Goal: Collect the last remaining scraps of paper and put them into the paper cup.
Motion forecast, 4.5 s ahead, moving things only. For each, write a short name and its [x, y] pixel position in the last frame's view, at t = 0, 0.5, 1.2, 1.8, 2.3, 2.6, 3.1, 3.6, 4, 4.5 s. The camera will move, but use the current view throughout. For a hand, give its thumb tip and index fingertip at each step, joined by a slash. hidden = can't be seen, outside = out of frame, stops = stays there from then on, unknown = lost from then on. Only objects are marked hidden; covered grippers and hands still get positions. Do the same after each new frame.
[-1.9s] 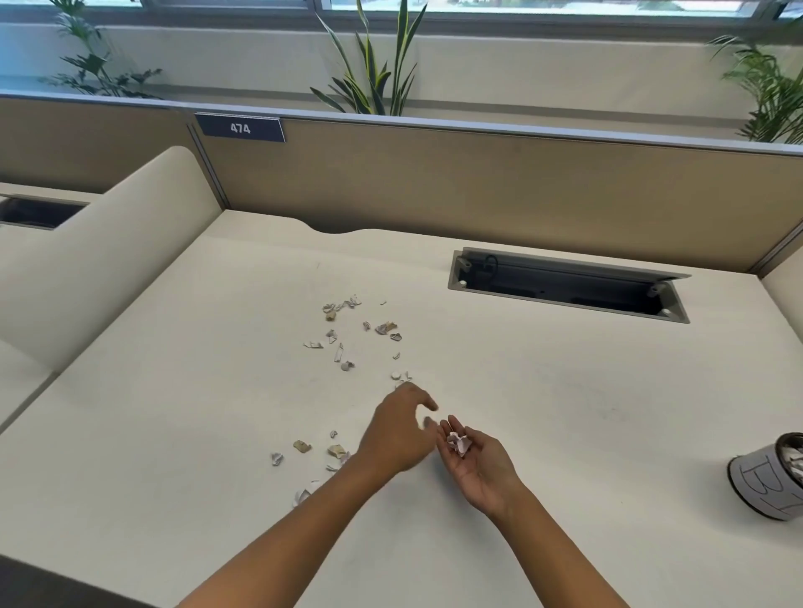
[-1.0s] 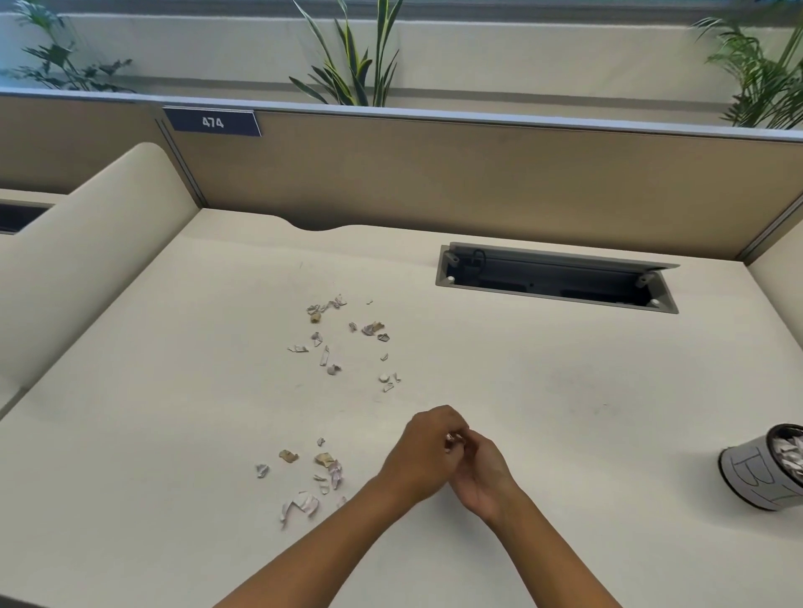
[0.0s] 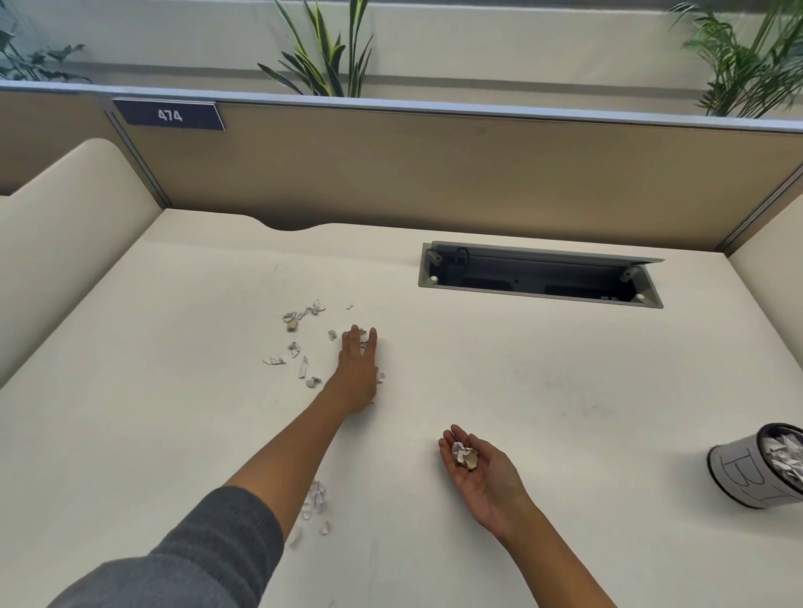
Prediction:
handful of crumpled paper scraps: [464, 455] [465, 455] [461, 475] [471, 477] [480, 478] [485, 479] [523, 481] [561, 493] [581, 485] [686, 490]
small bunch of paper scraps: [363, 337] [370, 355] hidden hidden hidden hidden hidden hidden hidden hidden
left hand: [371, 368]/[362, 328] [383, 388]/[386, 358] [374, 430]/[384, 433] [470, 487]/[480, 490] [497, 468]/[504, 462] [474, 453]/[489, 452] [473, 454]/[481, 431] [528, 452]/[531, 451] [606, 481]/[610, 471] [578, 485]/[555, 423]
right hand: [462, 439]/[445, 433] [462, 438]/[445, 433] [458, 457]/[442, 453] [470, 471]/[445, 462] [480, 470]/[470, 460] [479, 460]/[470, 453] [524, 464]/[513, 458] [563, 470]/[553, 463] [587, 473]/[571, 461] [683, 467]/[684, 460]

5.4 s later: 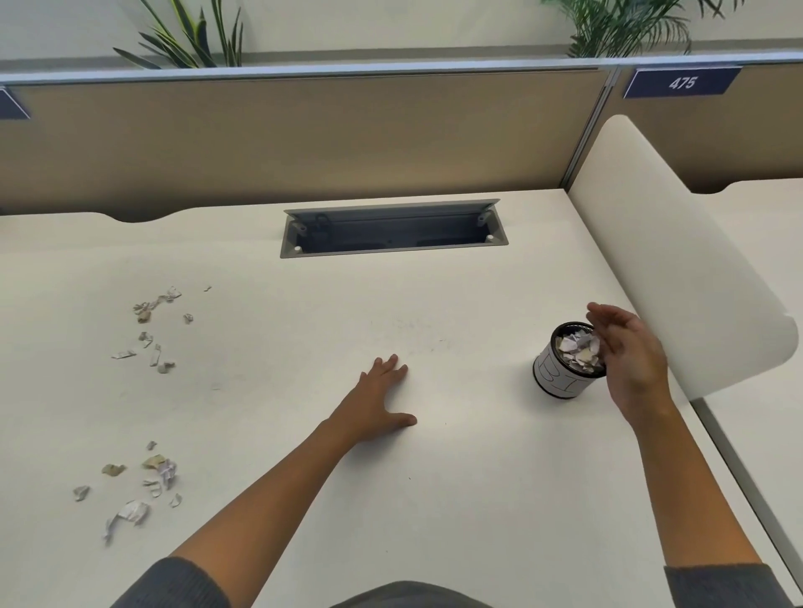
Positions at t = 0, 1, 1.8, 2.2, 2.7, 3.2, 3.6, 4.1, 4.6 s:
white and tan paper scraps: [162, 471] [162, 471] [162, 471] [162, 471] [191, 465] [217, 459] [238, 454] [298, 425] [336, 416]
crumpled white paper scraps: [130, 513] [130, 513] [132, 513] [132, 513] [125, 515] [118, 516] [112, 517] [135, 505] [155, 494]
left hand: [414, 416]/[403, 362] [331, 427]/[335, 400] [116, 496]/[105, 463] [138, 509]/[123, 472] [112, 521]/[125, 496] [100, 522]/[121, 500] [119, 518]/[138, 500] [133, 495]/[148, 498] [177, 483]/[174, 490]
right hand: [607, 335]/[596, 310] [463, 347]/[448, 337] [236, 445]/[214, 443] [165, 469]/[148, 455] [154, 510]/[142, 483] [204, 496]/[187, 506] [223, 463]/[220, 467] [285, 432]/[286, 431] [328, 420]/[327, 420]

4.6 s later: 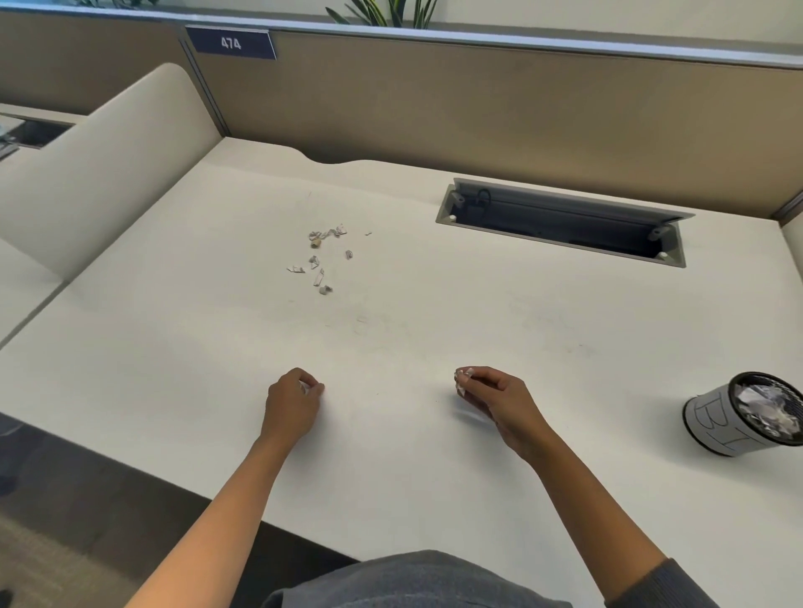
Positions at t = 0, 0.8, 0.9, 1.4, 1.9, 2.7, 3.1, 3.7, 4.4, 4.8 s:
white and tan paper scraps: [463, 380] [735, 373] [782, 384] hidden hidden hidden hidden hidden hidden hidden
crumpled white paper scraps: [304, 387] hidden hidden hidden [783, 411] hidden hidden hidden hidden hidden
left hand: [320, 386]/[317, 390] [578, 368]/[590, 363] [627, 367]/[643, 364] [765, 356]/[797, 363] [795, 311]/outside [592, 323]/[606, 324] [420, 290]/[424, 278] [341, 271]/[305, 253] [317, 286]/[321, 293] [310, 289]/[321, 291]
right hand: [462, 380]/[460, 380] [746, 373]/[747, 371] [785, 386]/[784, 381] [777, 403]/[754, 393] outside [734, 356]/[727, 339] [606, 325]/[596, 312] [518, 314]/[505, 302] [439, 303]/[421, 296] [378, 281]/[365, 279]

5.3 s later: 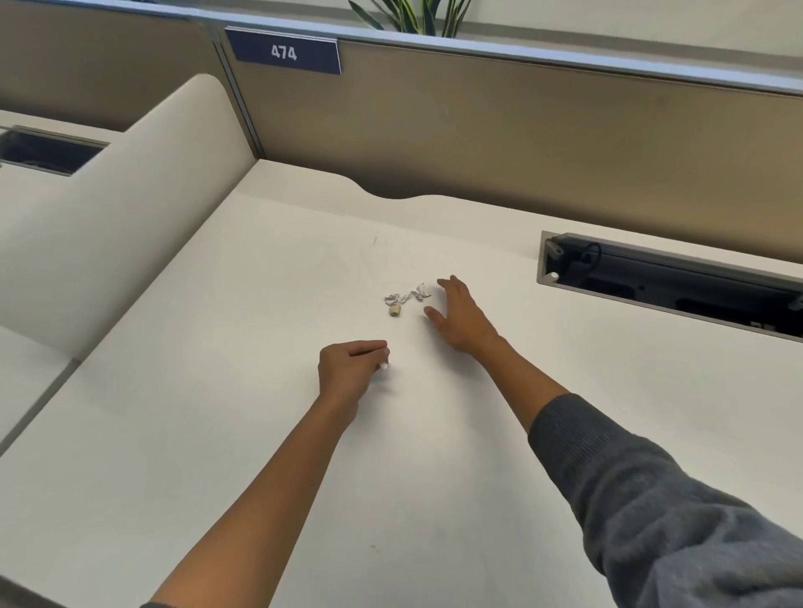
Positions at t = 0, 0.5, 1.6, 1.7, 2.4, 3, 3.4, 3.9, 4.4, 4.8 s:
bunch of white paper scraps: [383, 365] [368, 366] [384, 372] [381, 372] [366, 371] [374, 388] [412, 410] [504, 440] [721, 520] [800, 557]
thin white paper strip: hidden hidden [423, 408] [423, 408] [423, 408] [495, 432] [550, 450] [624, 475] hidden hidden
left hand: [385, 358]/[383, 348] [369, 361]/[369, 351] [390, 358]/[396, 352] [384, 356]/[390, 352] [367, 356]/[375, 353] [377, 374]/[387, 371] [414, 396]/[427, 394] [513, 425]/[533, 426] [722, 478]/[757, 505] outside
right hand: [430, 309]/[442, 284] [393, 314]/[389, 299] [407, 340]/[394, 338] [437, 323]/[421, 319] [443, 342]/[429, 334] [443, 421]/[431, 423] [483, 452]/[478, 457] [615, 475]/[603, 464] [722, 506]/[726, 501] [802, 520]/outside

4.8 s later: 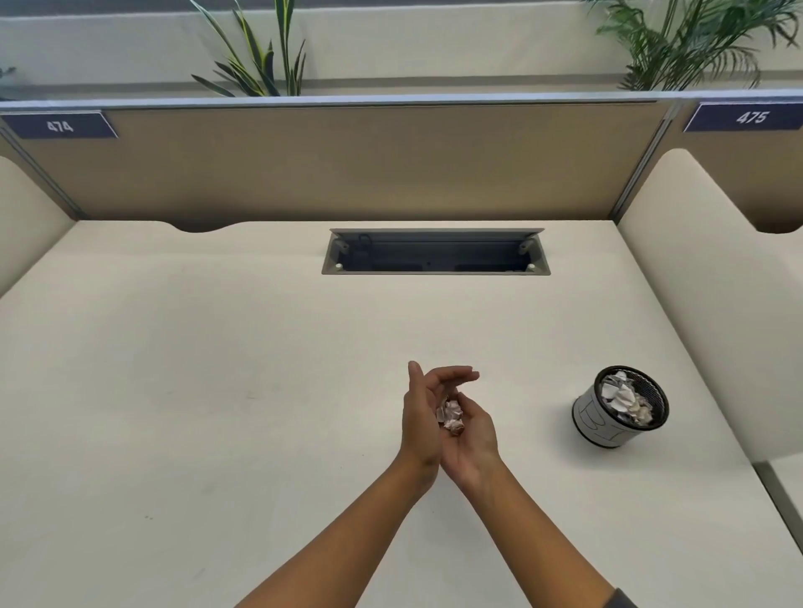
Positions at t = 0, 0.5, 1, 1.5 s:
bunch of white paper scraps: [450, 415] [517, 403] [662, 378] [629, 393]
left hand: [423, 359]/[473, 377] [451, 374]/[450, 359] [459, 401]/[432, 358] [457, 402]/[434, 360]
right hand: [447, 388]/[446, 376] [520, 381]/[512, 367] [664, 355]/[658, 342] [666, 364]/[636, 351]

